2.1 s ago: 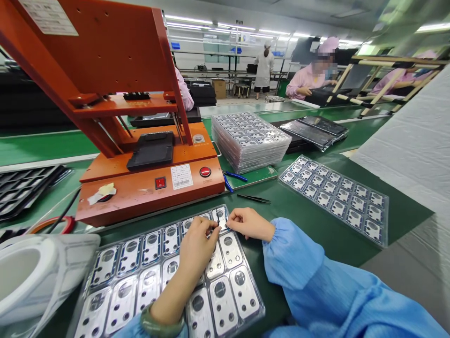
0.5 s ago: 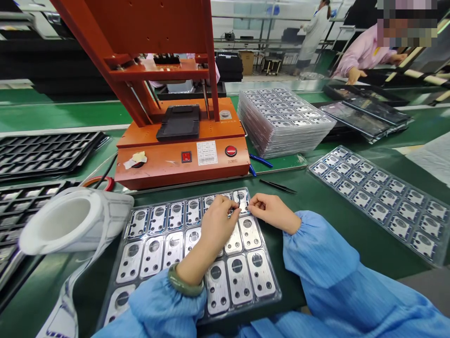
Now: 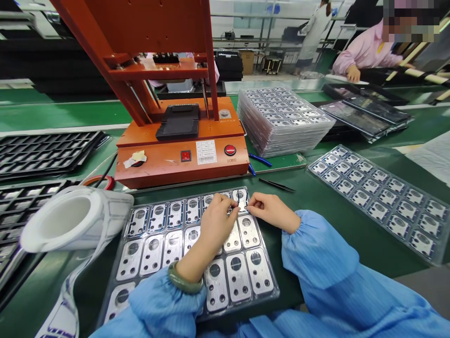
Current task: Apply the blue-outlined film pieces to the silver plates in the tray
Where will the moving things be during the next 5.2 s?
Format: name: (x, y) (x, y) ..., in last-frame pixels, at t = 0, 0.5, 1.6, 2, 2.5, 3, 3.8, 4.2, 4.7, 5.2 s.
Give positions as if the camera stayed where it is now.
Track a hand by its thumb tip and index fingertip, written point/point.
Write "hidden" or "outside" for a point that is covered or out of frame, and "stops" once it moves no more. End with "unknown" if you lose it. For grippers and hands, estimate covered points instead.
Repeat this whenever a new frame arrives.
silver plate with blue-outlined film: (240, 199) (241, 198) (243, 195) (241, 195) (239, 198) (238, 202) (235, 212) stops
left hand: (235, 208)/(236, 209) (236, 205)/(237, 208) (239, 205)/(237, 196) (239, 203)/(237, 200) (238, 204)/(233, 207) (233, 204)/(233, 206) (228, 202)/(231, 207) stops
right hand: (250, 210)/(251, 211) (249, 203)/(252, 205) (252, 203)/(253, 206) (251, 205)/(251, 209) (248, 210)/(251, 213) (248, 212)/(250, 216) (244, 217)/(246, 221) (243, 221)/(246, 224) (255, 219)/(244, 219) (251, 210)/(245, 215)

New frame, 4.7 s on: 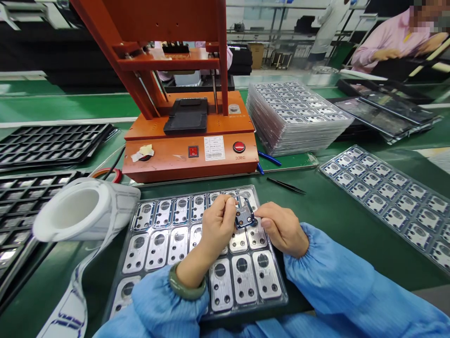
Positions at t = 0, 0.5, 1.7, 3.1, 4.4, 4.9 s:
silver plate with blue-outlined film: (243, 213) (243, 213) (243, 213) (241, 211) (232, 206) (231, 207)
black tweezers: (286, 186) (286, 186) (286, 176) (272, 182) (271, 187) (271, 190)
left hand: (234, 199)/(238, 208) (235, 200)/(237, 208) (253, 208)/(244, 210) (251, 208)/(248, 209) (246, 204)/(240, 198) (245, 206)/(240, 201)
right hand: (265, 220)/(253, 219) (260, 211)/(254, 215) (286, 186)/(287, 186) (267, 196)/(270, 190) (265, 201)/(271, 193) (262, 207)/(268, 197)

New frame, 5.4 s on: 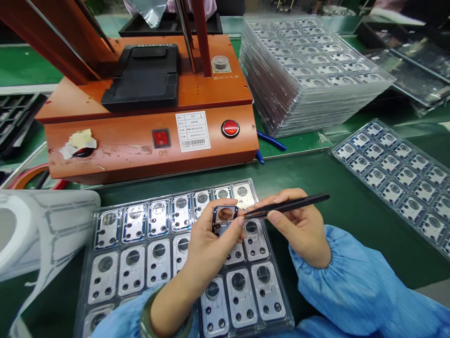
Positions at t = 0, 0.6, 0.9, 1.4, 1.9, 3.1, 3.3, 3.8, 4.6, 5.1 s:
silver plate with blue-outlined film: (225, 219) (226, 222) (225, 221) (229, 223) (236, 225) (237, 223) (237, 223) (238, 223) (238, 223) (237, 229)
black tweezers: (287, 206) (291, 214) (289, 211) (289, 203) (288, 205) (287, 205) (285, 203) (285, 202) (288, 204) (295, 209)
left hand: (242, 217)/(235, 204) (242, 218)/(238, 210) (241, 219)/(237, 211) (247, 222)/(241, 214) (251, 226)/(247, 217) (253, 225)/(248, 219) (251, 222)/(248, 220) (251, 223)/(250, 222) (249, 221)/(251, 223) (242, 213)/(247, 224)

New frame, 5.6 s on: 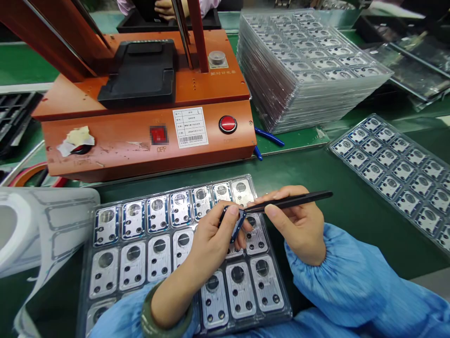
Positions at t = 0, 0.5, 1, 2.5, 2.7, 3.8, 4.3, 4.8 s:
silver plate with blue-outlined film: (234, 223) (234, 224) (233, 219) (237, 229) (236, 232) hidden hidden outside
black tweezers: (288, 202) (288, 201) (294, 218) (281, 182) stops
left hand: (239, 207)/(244, 221) (239, 208)/(244, 219) (243, 208)/(242, 220) (237, 206)/(240, 224) (236, 209)/(236, 228) unknown
right hand: (267, 208)/(275, 200) (267, 206)/(274, 200) (265, 221)/(277, 213) (251, 215)/(243, 208) (239, 217)/(240, 220) unknown

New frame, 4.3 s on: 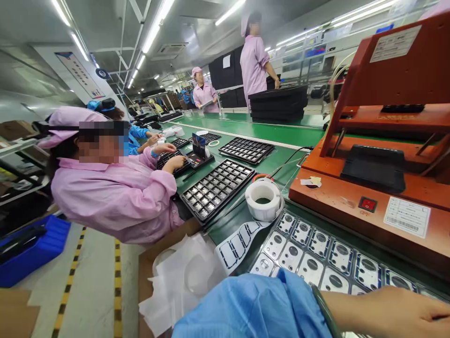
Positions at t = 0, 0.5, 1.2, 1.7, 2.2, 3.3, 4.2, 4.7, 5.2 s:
silver plate with blue-outlined film: hidden (309, 288) (300, 275) (300, 276) (300, 270) (434, 285) (429, 301) (426, 311) (426, 311)

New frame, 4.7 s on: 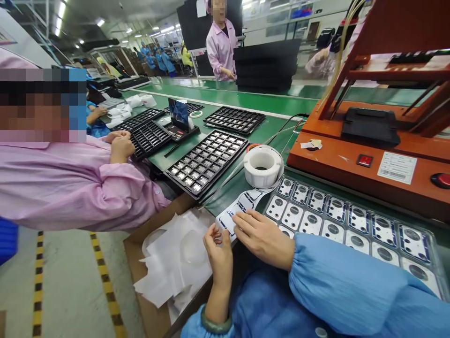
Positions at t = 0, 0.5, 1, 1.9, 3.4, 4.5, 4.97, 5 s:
blue-outlined film piece: hidden (222, 222) (215, 224) (232, 237) (272, 238) (278, 232) (278, 226) (278, 225)
left hand: (224, 230)/(215, 226) (223, 225)/(216, 223) (215, 228)/(209, 228) (230, 244)/(230, 244) (267, 243)/(263, 237) (265, 234)/(265, 239) (268, 229)/(267, 234) (269, 229)/(268, 234)
right hand: (240, 235)/(236, 231) (237, 236)/(232, 233) (234, 239)/(229, 227) (232, 244)/(229, 221) (281, 243)/(284, 247) (288, 238)/(290, 245) (286, 234)/(286, 240) (286, 233)/(287, 240)

